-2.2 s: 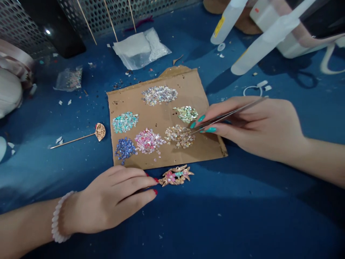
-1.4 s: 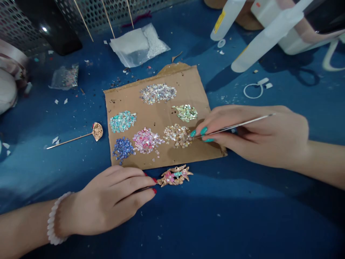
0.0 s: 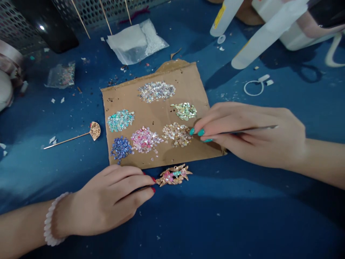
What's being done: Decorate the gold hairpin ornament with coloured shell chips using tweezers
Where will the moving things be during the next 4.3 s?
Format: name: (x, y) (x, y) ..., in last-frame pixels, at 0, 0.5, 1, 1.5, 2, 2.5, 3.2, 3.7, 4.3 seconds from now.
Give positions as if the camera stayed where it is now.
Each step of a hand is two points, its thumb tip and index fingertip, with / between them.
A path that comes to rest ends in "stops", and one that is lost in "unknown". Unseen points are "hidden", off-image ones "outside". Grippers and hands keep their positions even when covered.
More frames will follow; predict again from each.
metal tweezers: (232, 132) (233, 132) (232, 132) (229, 131) (233, 128) (238, 178) (233, 190) (233, 192) (233, 196)
right hand: (202, 132)/(202, 142) (204, 133)/(203, 142) (203, 134)/(201, 143) (202, 132)/(201, 142) (204, 131)/(202, 139) (208, 174)/(206, 182) (210, 182)/(200, 192) (209, 184)/(199, 191) (214, 186)/(200, 194)

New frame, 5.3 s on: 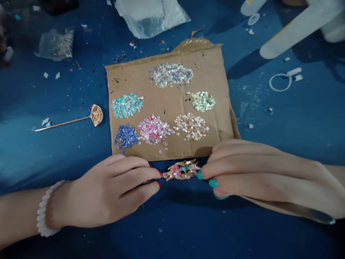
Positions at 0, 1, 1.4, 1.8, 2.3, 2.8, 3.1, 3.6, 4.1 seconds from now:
metal tweezers: (260, 201) (262, 198) (261, 198) (266, 197) (264, 197) (261, 197) (262, 199) (263, 200) hidden
right hand: (235, 184)/(214, 192) (236, 186)/(216, 192) (239, 186)/(217, 192) (234, 184)/(218, 189) (236, 183)/(216, 189) (242, 182)/(215, 189) (240, 183)/(213, 189) (239, 186)/(214, 192) unknown

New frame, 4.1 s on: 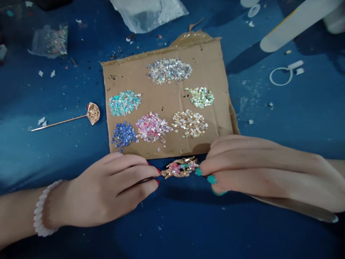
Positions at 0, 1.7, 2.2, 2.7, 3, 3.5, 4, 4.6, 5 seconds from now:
metal tweezers: hidden hidden (267, 196) (266, 193) (267, 194) (266, 199) (266, 199) (263, 201) (262, 201)

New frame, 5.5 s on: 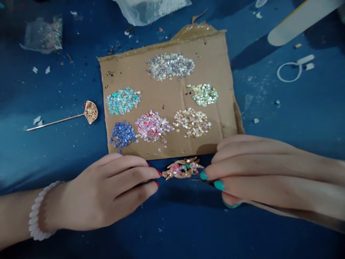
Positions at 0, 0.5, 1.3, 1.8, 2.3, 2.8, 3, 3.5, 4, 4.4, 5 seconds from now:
metal tweezers: (270, 207) (269, 206) (280, 177) (268, 78) (190, 25) (203, 28) (200, 34) (204, 35) (203, 31) (201, 33) (201, 35)
gold hairpin ornament with coloured chips: (182, 169) (182, 169) (181, 168) (178, 173) (175, 175) (178, 171) stops
left hand: (147, 191)/(153, 189) (146, 191)/(154, 188) (146, 190)/(153, 189) (138, 195)/(155, 188) (138, 197)/(154, 190) (138, 191)/(155, 190) (139, 187)/(155, 189) (144, 187)/(155, 190) stops
right hand: (232, 198)/(220, 193) (235, 197)/(221, 193) (233, 174)/(231, 181) (226, 95)/(232, 91) (169, 48)/(170, 48) (174, 58)/(178, 58) (173, 57)/(174, 60) (178, 56)/(178, 60) (179, 54)/(179, 56) (178, 55)/(178, 57) (176, 57)/(175, 61)

